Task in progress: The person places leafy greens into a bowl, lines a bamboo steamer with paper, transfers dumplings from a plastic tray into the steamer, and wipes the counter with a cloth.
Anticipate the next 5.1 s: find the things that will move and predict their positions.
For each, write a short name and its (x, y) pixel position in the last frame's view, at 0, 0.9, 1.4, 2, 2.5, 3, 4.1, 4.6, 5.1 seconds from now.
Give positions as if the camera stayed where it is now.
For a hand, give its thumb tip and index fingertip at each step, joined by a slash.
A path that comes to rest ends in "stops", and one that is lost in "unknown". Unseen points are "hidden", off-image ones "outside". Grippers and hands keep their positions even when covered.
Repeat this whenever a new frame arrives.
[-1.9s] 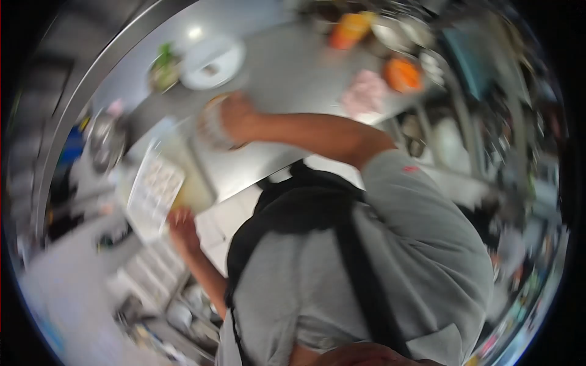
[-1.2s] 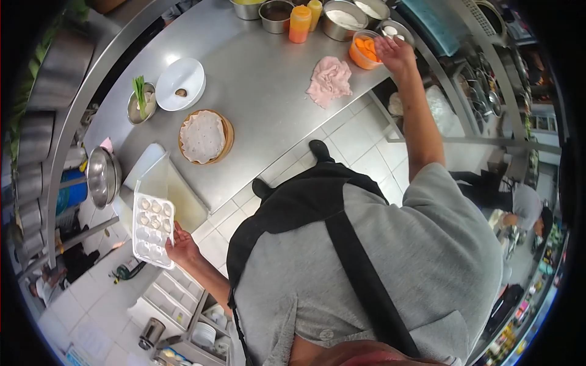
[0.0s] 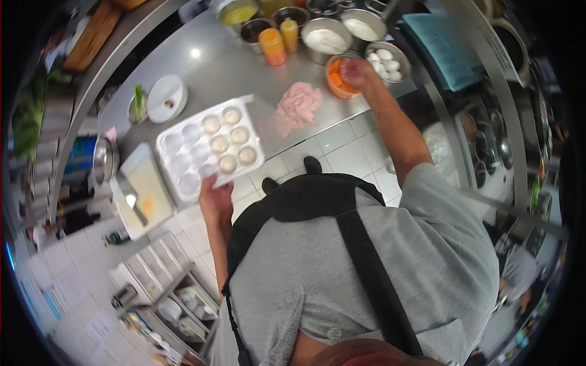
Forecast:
white plastic dumpling tray: (210, 149) (256, 98) (227, 105) (214, 114) (196, 107) (204, 108) (219, 124) (243, 130) (264, 119)
left hand: (213, 176)/(212, 169) (255, 123)/(262, 118) (230, 129)/(236, 124) (213, 142)/(218, 136) (199, 134)/(202, 132) (204, 137)/(207, 129) (216, 153)/(220, 143) (233, 158)/(240, 146) (251, 144)/(258, 136)
right hand: (350, 60)/(348, 60) (237, 88)/(259, 96) (191, 96)/(217, 99) (169, 66)/(192, 68) (162, 96)/(190, 93) (152, 97)/(179, 98) (292, 44)/(297, 45) (343, 73)/(347, 71) (286, 81)/(280, 79)

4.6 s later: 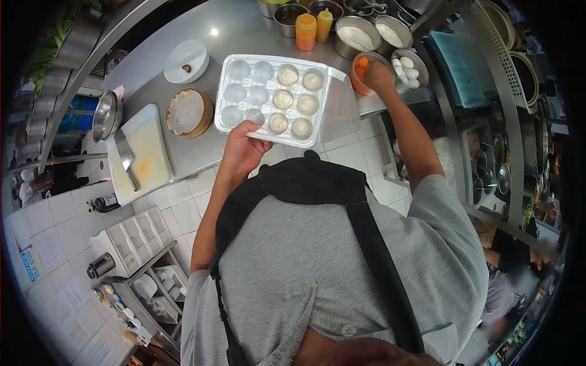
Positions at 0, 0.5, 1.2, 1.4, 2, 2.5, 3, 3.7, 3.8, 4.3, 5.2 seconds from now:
white plastic dumpling tray: (271, 98) (295, 91) (289, 84) (284, 84) (303, 82) (310, 65) (295, 50) (254, 69) (251, 72) (228, 79) (253, 115)
left hand: (255, 124)/(264, 114) (278, 112)/(284, 107) (276, 106)/(282, 101) (272, 107)/(278, 101) (289, 100)/(296, 97) (296, 90)/(300, 85) (288, 75)/(294, 71) (249, 90)/(254, 85) (244, 95)/(249, 88) (233, 103)/(237, 93) (225, 122)/(228, 101)
right hand: (368, 70)/(371, 70) (328, 58)/(322, 56) (357, 48)/(355, 44) (371, 72)/(373, 70) (338, 28)/(350, 40) (295, 25)/(318, 33) (270, 51)/(297, 52) (287, 47)/(277, 43) (282, 49)/(271, 45) (269, 59)/(281, 53) (248, 50)/(243, 34)

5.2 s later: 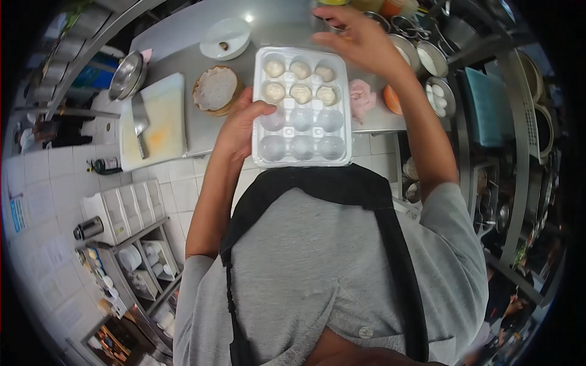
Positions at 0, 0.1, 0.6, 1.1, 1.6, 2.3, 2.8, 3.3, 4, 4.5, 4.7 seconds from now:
white plastic dumpling tray: (301, 107) (296, 109) (284, 108) (280, 105) (280, 103) (277, 103) (275, 104) (259, 106) (275, 97) (252, 84) (242, 86)
left hand: (275, 107)/(276, 86) (267, 112)/(268, 92) (257, 117)/(254, 98) (254, 120)/(257, 93) (261, 113)/(260, 95) (255, 116)/(256, 95) (258, 122)/(250, 97) (240, 132)/(236, 97) (190, 109)/(233, 95) (219, 113)/(241, 103) (206, 112)/(234, 97)
right hand: (316, 42)/(312, 25) (313, 64)/(308, 40) (274, 112)/(265, 78) (269, 110)/(260, 73) (270, 104)/(266, 80) (264, 111)/(255, 84) (264, 112)/(255, 88) (294, 83)/(306, 53) (279, 55)/(263, 48) (252, 67)/(249, 48) (226, 86)/(226, 57)

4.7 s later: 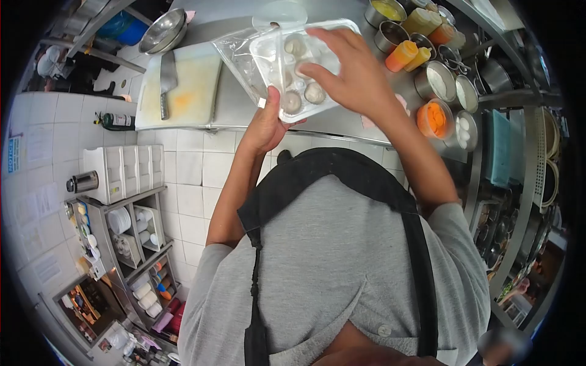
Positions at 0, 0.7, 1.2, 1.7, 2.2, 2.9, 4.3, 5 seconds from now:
white plastic dumpling tray: (309, 70) (349, 113) (309, 68) (297, 71) (287, 73) (286, 79) (172, 163) (204, 97)
white pleated dumpling: (314, 92) (314, 92) (314, 92) (314, 92) (294, 99) (290, 102) (232, 64) hidden
left hand: (268, 83)/(293, 78) (324, 127)/(326, 113) (277, 93)/(286, 82) (280, 96)/(283, 81) (271, 90)/(275, 78) (262, 95)/(266, 91) (163, 200)/(168, 185) (173, 151)/(192, 130)
right hand: (307, 64)/(312, 35) (285, 76)/(288, 74) (309, 51)/(322, 47) (303, 72)/(313, 79) (291, 97)/(302, 80) (298, 93)/(303, 77) (254, 68)/(250, 59) (231, 68)/(230, 67)

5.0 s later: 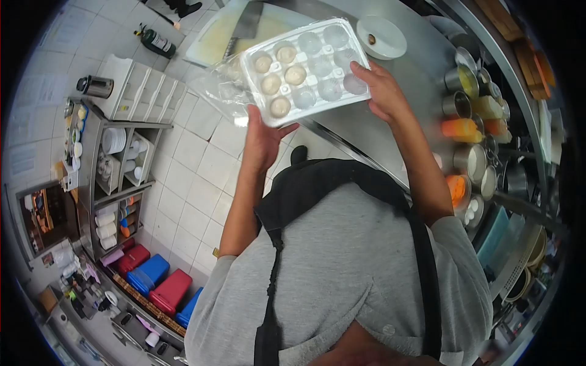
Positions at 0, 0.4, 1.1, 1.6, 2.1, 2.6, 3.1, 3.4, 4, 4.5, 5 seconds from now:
white plastic dumpling tray: (307, 71) (333, 85) (343, 110) (337, 112) (344, 115) (350, 115) (323, 99) (249, 104) (229, 121) (231, 114) (234, 115)
white paper steamer liner: (348, 63) (348, 63) (348, 63) (348, 63) (348, 63) (348, 63) (348, 63) (348, 63) (348, 63) (338, 67) (335, 70)
white pleated dumpling: (295, 75) (295, 75) (295, 75) (339, 108) (349, 111) (353, 111) (383, 101) (390, 99) (330, 58) (332, 53) (333, 54)
left hand: (245, 106)/(267, 93) (277, 82)/(259, 71) (309, 100)/(325, 96) (318, 97)/(332, 97) (334, 105)/(341, 104) (347, 109)/(345, 104) (289, 102)/(301, 95) (216, 124)/(228, 111) (198, 141)/(210, 130) (200, 132)/(212, 123) (203, 133)/(216, 123)
right hand: (351, 64)/(342, 60) (374, 86)/(368, 76) (345, 110)/(355, 95) (340, 121)/(354, 99) (346, 118)/(360, 102) (349, 119)/(360, 102) (395, 101)/(382, 89) (392, 86)/(380, 85) (341, 56)/(340, 49) (337, 54)/(339, 47) (337, 53)/(343, 48)

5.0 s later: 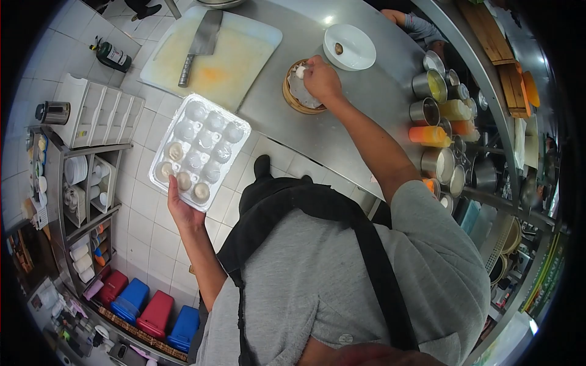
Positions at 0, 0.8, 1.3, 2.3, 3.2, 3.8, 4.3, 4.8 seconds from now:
white plastic dumpling tray: (201, 152) (202, 154) (204, 152) hidden (206, 148) (213, 132) (277, 138) (282, 167)
white pleated dumpling: (175, 151) (175, 151) (175, 151) (175, 151) (175, 151) (175, 151) (175, 151) (266, 147)
right hand: (306, 71)/(312, 64) (312, 71)/(317, 64) (300, 70)/(305, 66) (309, 71)/(311, 60) (311, 72)/(315, 66) (296, 70)/(302, 54) (270, 128)/(262, 108) (277, 145)/(286, 125)

